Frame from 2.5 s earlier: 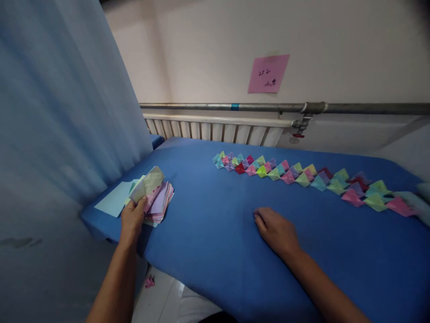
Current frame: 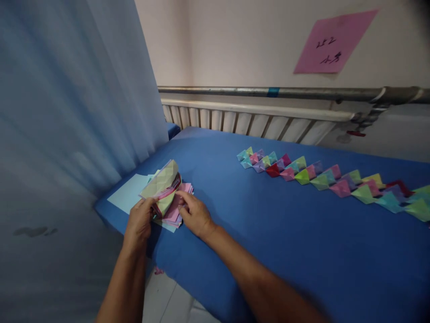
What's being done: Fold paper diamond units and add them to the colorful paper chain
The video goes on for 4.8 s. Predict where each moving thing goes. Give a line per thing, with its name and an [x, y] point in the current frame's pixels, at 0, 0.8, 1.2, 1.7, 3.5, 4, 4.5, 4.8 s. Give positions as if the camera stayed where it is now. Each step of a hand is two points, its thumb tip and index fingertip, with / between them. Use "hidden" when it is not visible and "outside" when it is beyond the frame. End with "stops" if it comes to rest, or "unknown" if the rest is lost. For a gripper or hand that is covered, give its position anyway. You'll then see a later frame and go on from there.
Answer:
magenta paper square: hidden [175, 198] [174, 198] [198, 188] [221, 182] [252, 201] [293, 227] [315, 248]
pale yellow paper sheet: hidden hidden hidden hidden [229, 214] [201, 204] stops
thin bunch of magenta sheets: hidden hidden hidden [194, 208] [226, 217] [200, 224] stops
bunch of pastel sheets with light green top: [161, 181] [158, 179] [145, 179] [125, 172] [175, 215] stops
left hand: [158, 197]/[153, 201] [155, 196]/[150, 201] [144, 195]/[141, 196] [119, 185]/[114, 191] [217, 196]/[208, 181] unknown
right hand: [182, 207]/[173, 193] [185, 199]/[177, 201] [179, 200]/[183, 206] [209, 192]/[214, 199] [303, 260]/[293, 262] [302, 263]/[291, 259] [324, 288]/[313, 283] [400, 297]/[357, 274]

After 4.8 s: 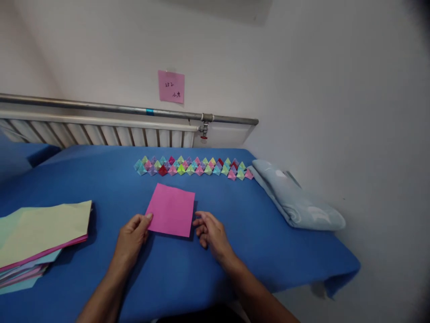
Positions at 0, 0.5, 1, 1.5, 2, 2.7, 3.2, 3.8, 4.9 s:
magenta paper square: [171, 211] [182, 225] stops
left hand: [154, 212]/[147, 230] [167, 225]/[163, 233] [164, 226]/[161, 238] [164, 225]/[160, 237] [163, 228]/[160, 237] [164, 229]/[160, 239] [164, 230]/[159, 239] [163, 231]/[160, 240] [162, 233]/[159, 241]
right hand: [202, 214]/[195, 214] [199, 233]/[197, 226] [200, 236]/[198, 232] [199, 233]/[198, 232] stops

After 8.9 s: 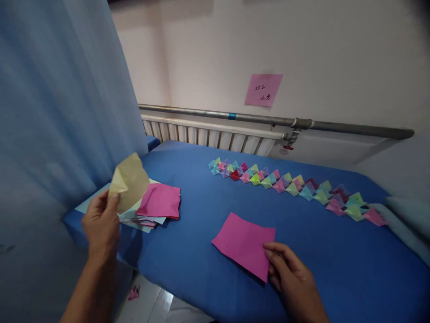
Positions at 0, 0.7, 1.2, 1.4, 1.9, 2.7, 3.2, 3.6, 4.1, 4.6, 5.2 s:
magenta paper square: [245, 244] [179, 214] stops
pale yellow paper sheet: [130, 181] [123, 246] [217, 292] [235, 301] outside [275, 312] outside outside outside outside [278, 313]
left hand: [118, 192]/[115, 187] [99, 251]/[94, 249] [187, 268]/[189, 254] [205, 283]/[197, 246] [228, 296]/[219, 262] [244, 321]/[246, 305] [243, 301]/[249, 303] outside [269, 313]/[270, 292] outside outside
right hand: [265, 246]/[263, 246] [190, 225]/[189, 218] [233, 278]/[234, 237] [255, 289]/[255, 244] [292, 322]/[281, 302] outside/[289, 321] outside outside outside outside outside

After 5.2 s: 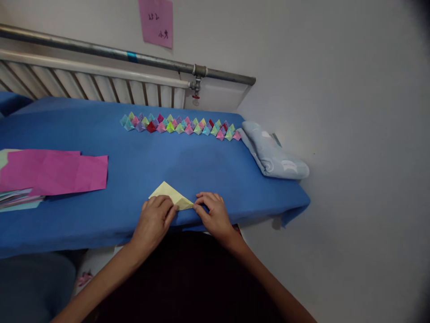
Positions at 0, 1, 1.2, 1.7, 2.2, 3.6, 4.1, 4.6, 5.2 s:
pale yellow paper sheet: [171, 196] [171, 198] [171, 198] [172, 198] [172, 203] [177, 204] [177, 200] stops
left hand: [176, 205]/[176, 208] [171, 205]/[166, 211] [167, 206]/[169, 204] [179, 217]/[181, 206] [176, 217]/[180, 212] [170, 222]/[177, 212] [171, 212]/[174, 210] [173, 206]/[173, 208] [173, 205]/[170, 207]
right hand: [195, 203]/[193, 206] [194, 203]/[197, 207] [196, 203]/[196, 206] [190, 216]/[186, 206] [194, 215]/[188, 215] [187, 225]/[180, 214] [194, 211]/[190, 212] [194, 208]/[195, 212] [185, 217]/[178, 209]

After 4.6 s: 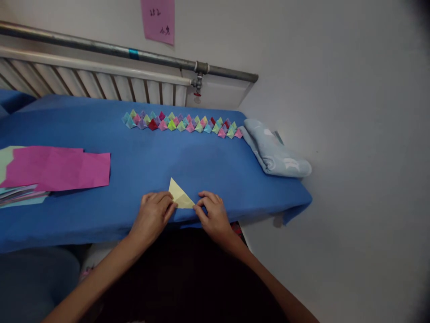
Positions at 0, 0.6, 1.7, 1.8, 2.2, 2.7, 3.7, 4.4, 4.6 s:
pale yellow paper sheet: [179, 196] [178, 195] [179, 198] [179, 198] [179, 198] [181, 202] [181, 204] [178, 207] [175, 203]
left hand: [175, 202]/[175, 204] [175, 202]/[171, 204] [176, 212]/[177, 205] [177, 215]/[176, 206] [177, 216]/[176, 206] [173, 215]/[176, 210] [171, 214]/[174, 209] [170, 201]/[165, 209] [165, 197]/[160, 206]
right hand: [196, 205]/[196, 209] [187, 214]/[180, 206] [194, 216]/[186, 210] [193, 216]/[186, 212] [191, 217]/[185, 211] [190, 220]/[182, 217] [190, 211]/[182, 210] [192, 215]/[182, 210] [195, 208]/[187, 202]

